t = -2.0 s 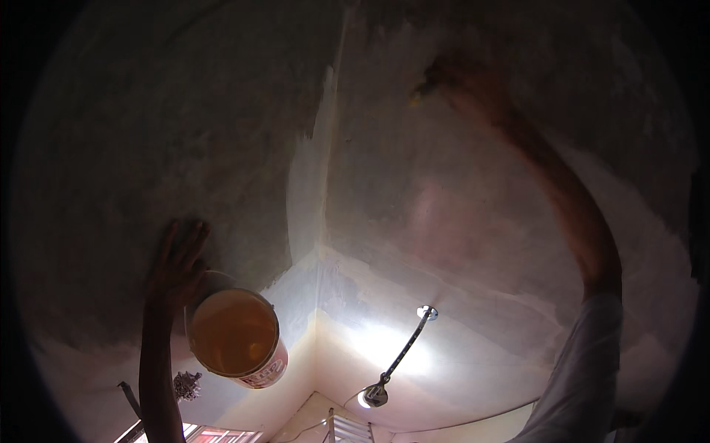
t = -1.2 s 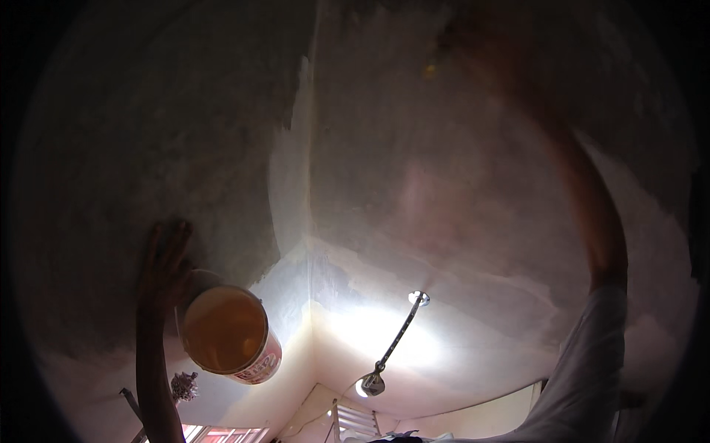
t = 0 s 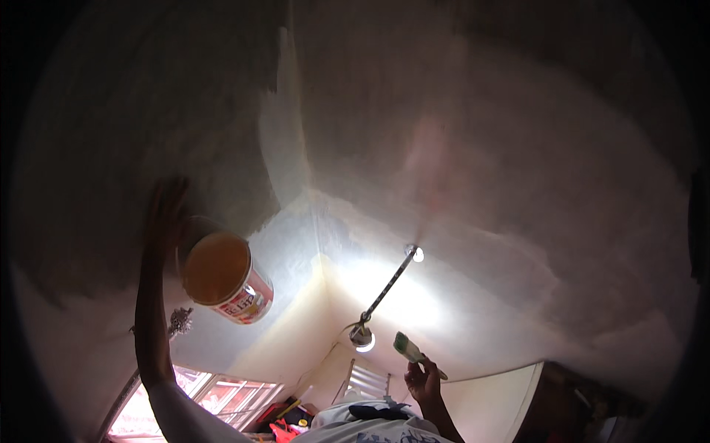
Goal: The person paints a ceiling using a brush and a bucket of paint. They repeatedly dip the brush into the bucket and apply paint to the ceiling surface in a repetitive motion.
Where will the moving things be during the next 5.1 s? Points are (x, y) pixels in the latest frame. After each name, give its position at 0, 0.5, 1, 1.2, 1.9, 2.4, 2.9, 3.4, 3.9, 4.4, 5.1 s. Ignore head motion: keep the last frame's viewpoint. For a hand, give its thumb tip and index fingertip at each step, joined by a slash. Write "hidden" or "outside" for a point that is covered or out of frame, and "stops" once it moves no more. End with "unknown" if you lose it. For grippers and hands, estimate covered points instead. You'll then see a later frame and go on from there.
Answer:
paintbrush with green bristles: (415, 353) (425, 365) (431, 362) (434, 357) (423, 343) (408, 334) (364, 278) (300, 215) (216, 242) (218, 245) (233, 216)
left hand: (190, 216)/(191, 195) (190, 214)/(190, 202) (191, 215)/(188, 206) (190, 215)/(187, 204) (190, 220)/(192, 200) (186, 205)/(185, 191) (177, 182)/(176, 172) (184, 196)/(180, 185) stops
right hand: (430, 358)/(424, 356) (437, 369)/(432, 366) (444, 367)/(439, 361) (448, 365)/(441, 358) (441, 352)/(433, 346) (430, 336)/(417, 330) (396, 275)/(388, 275) (326, 204)/(329, 199) (211, 244)/(216, 243) (219, 251)/(221, 247) (255, 182)/(246, 197)

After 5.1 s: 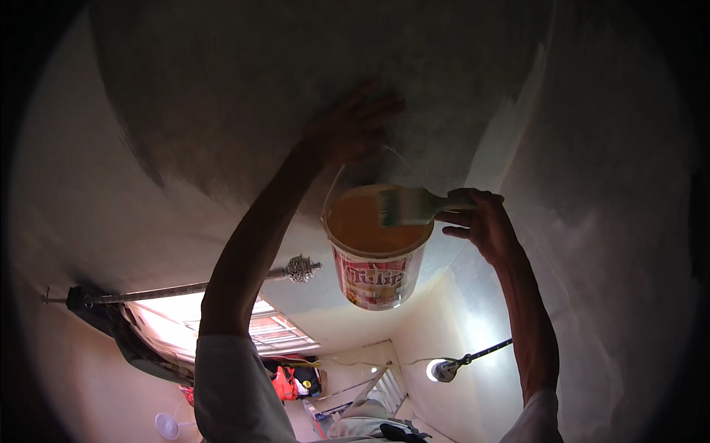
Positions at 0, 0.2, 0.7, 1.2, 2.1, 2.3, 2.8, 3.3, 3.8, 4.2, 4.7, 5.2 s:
paintbrush with green bristles: (427, 205) (431, 217) (425, 222) (539, 97) (559, 62) (573, 36) (539, 88) (544, 71) outside (530, 82) (517, 138) outside
left hand: (378, 151)/(378, 138) (375, 150)/(378, 135) (374, 150)/(370, 137) (372, 154)/(364, 146) stops
right hand: (473, 189)/(450, 195) (475, 208)/(454, 213) (459, 223)/(446, 218) (568, 115)/(559, 104) (571, 64)/(569, 61) (585, 43)/(583, 40) (546, 95)/(546, 91) (554, 65)/(553, 63) outside (535, 94)/(537, 88) (522, 137)/(523, 135) outside

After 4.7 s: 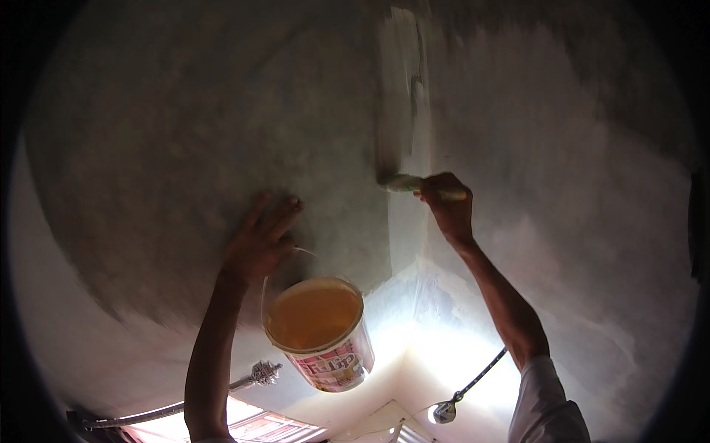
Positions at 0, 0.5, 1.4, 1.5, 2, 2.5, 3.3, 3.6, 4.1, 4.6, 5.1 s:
paintbrush with green bristles: (417, 186) (390, 38) (394, 155) (396, 167) (397, 223) (399, 162) (396, 258) (396, 265) (401, 299) (407, 282) (407, 288)
right hand: (421, 183)/(423, 180) (391, 27)/(393, 27) (402, 166)/(404, 156) (404, 179)/(406, 169) (405, 234)/(405, 225) (407, 157)/(409, 154) (401, 274)/(403, 263) (401, 281)/(403, 270) (405, 299)/(405, 298) (409, 287)/(408, 283) (409, 286)/(408, 285)

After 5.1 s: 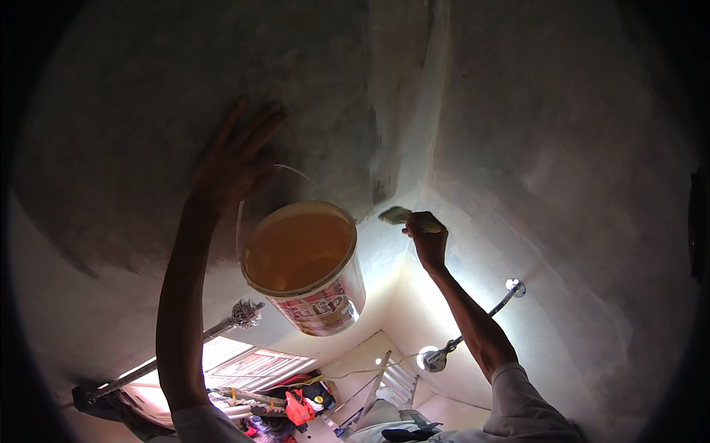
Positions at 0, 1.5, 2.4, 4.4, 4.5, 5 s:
paintbrush with green bristles: (407, 218) (405, 192) (421, 13) outside outside (471, 22)
right hand: (410, 216)/(409, 215) (411, 209)/(415, 197) (427, 0)/(426, 3) outside outside (483, 28)/(480, 20)

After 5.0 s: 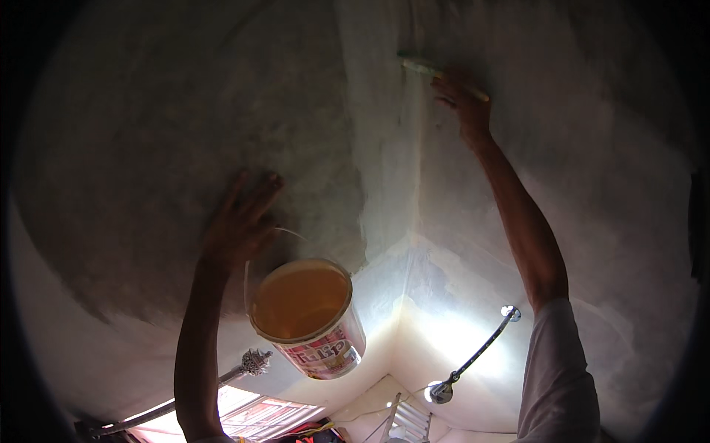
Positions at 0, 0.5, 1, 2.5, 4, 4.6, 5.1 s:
paintbrush with green bristles: (438, 75) (437, 109) hidden (427, 178) (412, 85) outside (420, 21)
right hand: (449, 80)/(446, 71) (447, 102)/(445, 106) outside (433, 173)/(432, 173) (419, 74)/(417, 82) outside (431, 23)/(425, 22)

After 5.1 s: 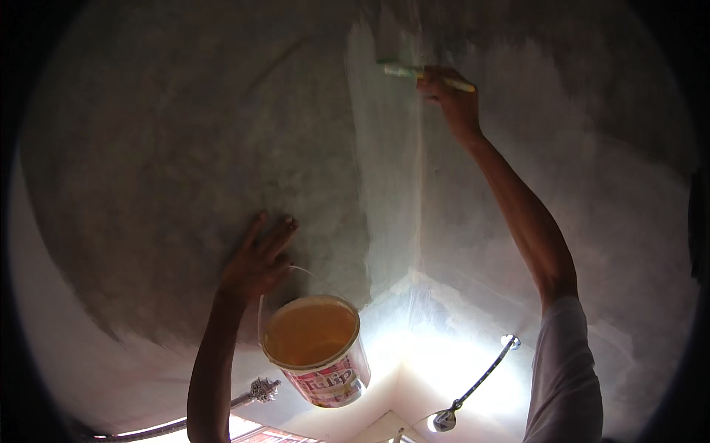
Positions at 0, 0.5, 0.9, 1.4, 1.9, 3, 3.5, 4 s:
paintbrush with green bristles: (419, 74) (403, 31) (407, 48) (413, 75) (359, 2) (405, 251) (409, 118) (408, 51)
right hand: (429, 77)/(424, 74) (416, 14)/(413, 18) outside (417, 63)/(413, 67) outside (413, 262)/(414, 252) (418, 108)/(416, 114) (417, 53)/(413, 52)

